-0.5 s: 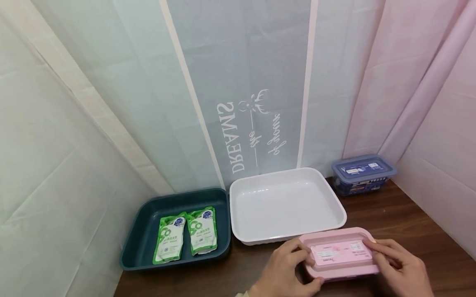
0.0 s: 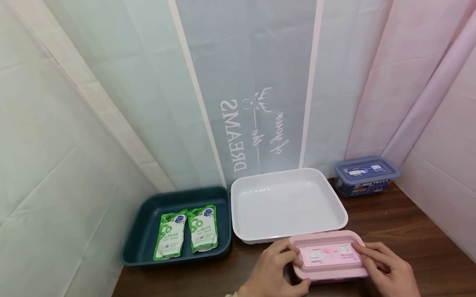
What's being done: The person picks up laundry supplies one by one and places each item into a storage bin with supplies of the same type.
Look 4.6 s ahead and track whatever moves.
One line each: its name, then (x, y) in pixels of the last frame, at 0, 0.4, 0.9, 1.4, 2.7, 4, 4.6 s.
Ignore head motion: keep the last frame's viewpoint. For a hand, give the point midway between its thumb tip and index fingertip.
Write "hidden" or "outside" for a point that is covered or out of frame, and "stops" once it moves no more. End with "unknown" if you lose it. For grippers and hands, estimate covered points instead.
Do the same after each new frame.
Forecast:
pink lidded plastic box: (329, 256) (319, 258) (309, 257) (302, 259) (301, 258) (290, 220) (283, 199)
left hand: (311, 279) (298, 273) (285, 261) (273, 252) (268, 261) (256, 221) (253, 202)
right hand: (364, 254) (354, 255) (344, 256) (339, 254) (340, 258) (330, 214) (321, 194)

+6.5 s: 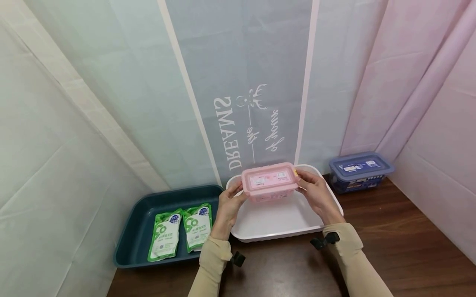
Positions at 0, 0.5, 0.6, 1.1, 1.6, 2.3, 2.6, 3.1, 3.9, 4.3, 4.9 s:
blue lidded plastic box: (361, 172) (361, 172) (361, 172) (361, 172) (361, 172) (361, 172) (361, 172) (361, 172) (362, 173) (366, 180) (372, 189)
left hand: (249, 189) (248, 191) (248, 191) (248, 192) (248, 192) (249, 191) (249, 191) (252, 205) (273, 227) (284, 232) (309, 233)
right hand: (300, 175) (299, 177) (299, 177) (299, 178) (299, 178) (299, 178) (302, 178) (341, 165) (365, 171) (370, 179) (375, 189)

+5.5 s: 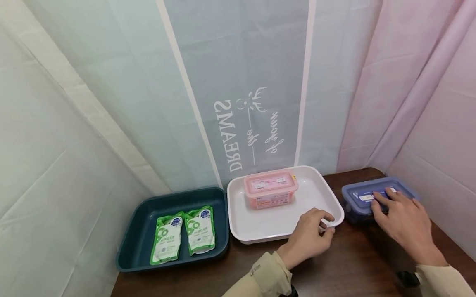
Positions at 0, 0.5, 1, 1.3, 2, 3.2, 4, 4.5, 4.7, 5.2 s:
blue lidded plastic box: (379, 200) (383, 210) (388, 223) (385, 227) (379, 236) (345, 249) (326, 254) (312, 256) (307, 257) (299, 259)
left hand: (340, 228) (358, 229) (375, 243) (374, 249) (367, 257) (320, 251) (298, 253) (283, 254) (278, 257) (270, 261)
right hand: (381, 199) (386, 213) (391, 229) (402, 231) (422, 226) (384, 239) (361, 245) (346, 247) (340, 249) (332, 249)

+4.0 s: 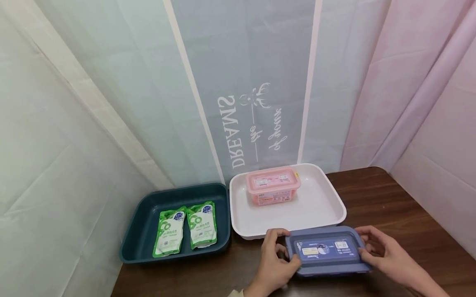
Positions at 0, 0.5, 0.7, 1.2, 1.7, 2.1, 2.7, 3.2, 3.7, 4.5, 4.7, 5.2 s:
blue lidded plastic box: (326, 252) (313, 253) (308, 254) (300, 256) (295, 251) (291, 241) (289, 229) (287, 216) (284, 204) (281, 198) stops
left hand: (299, 250) (284, 251) (278, 254) (271, 257) (265, 251) (259, 237) (254, 225) (251, 211) (249, 201) stops
right hand: (362, 243) (347, 246) (341, 247) (333, 247) (328, 241) (325, 230) (326, 218) (325, 205) (323, 192) (316, 187) (315, 187) (311, 189)

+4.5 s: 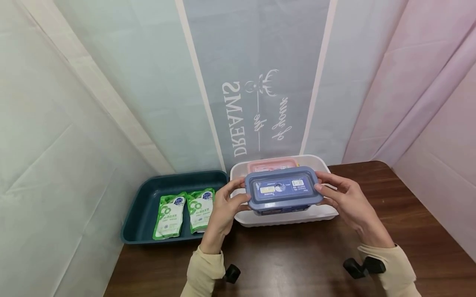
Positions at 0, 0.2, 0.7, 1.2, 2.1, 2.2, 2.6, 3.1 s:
right hand: (318, 181) (318, 181) (314, 183) (313, 185) (312, 190) stops

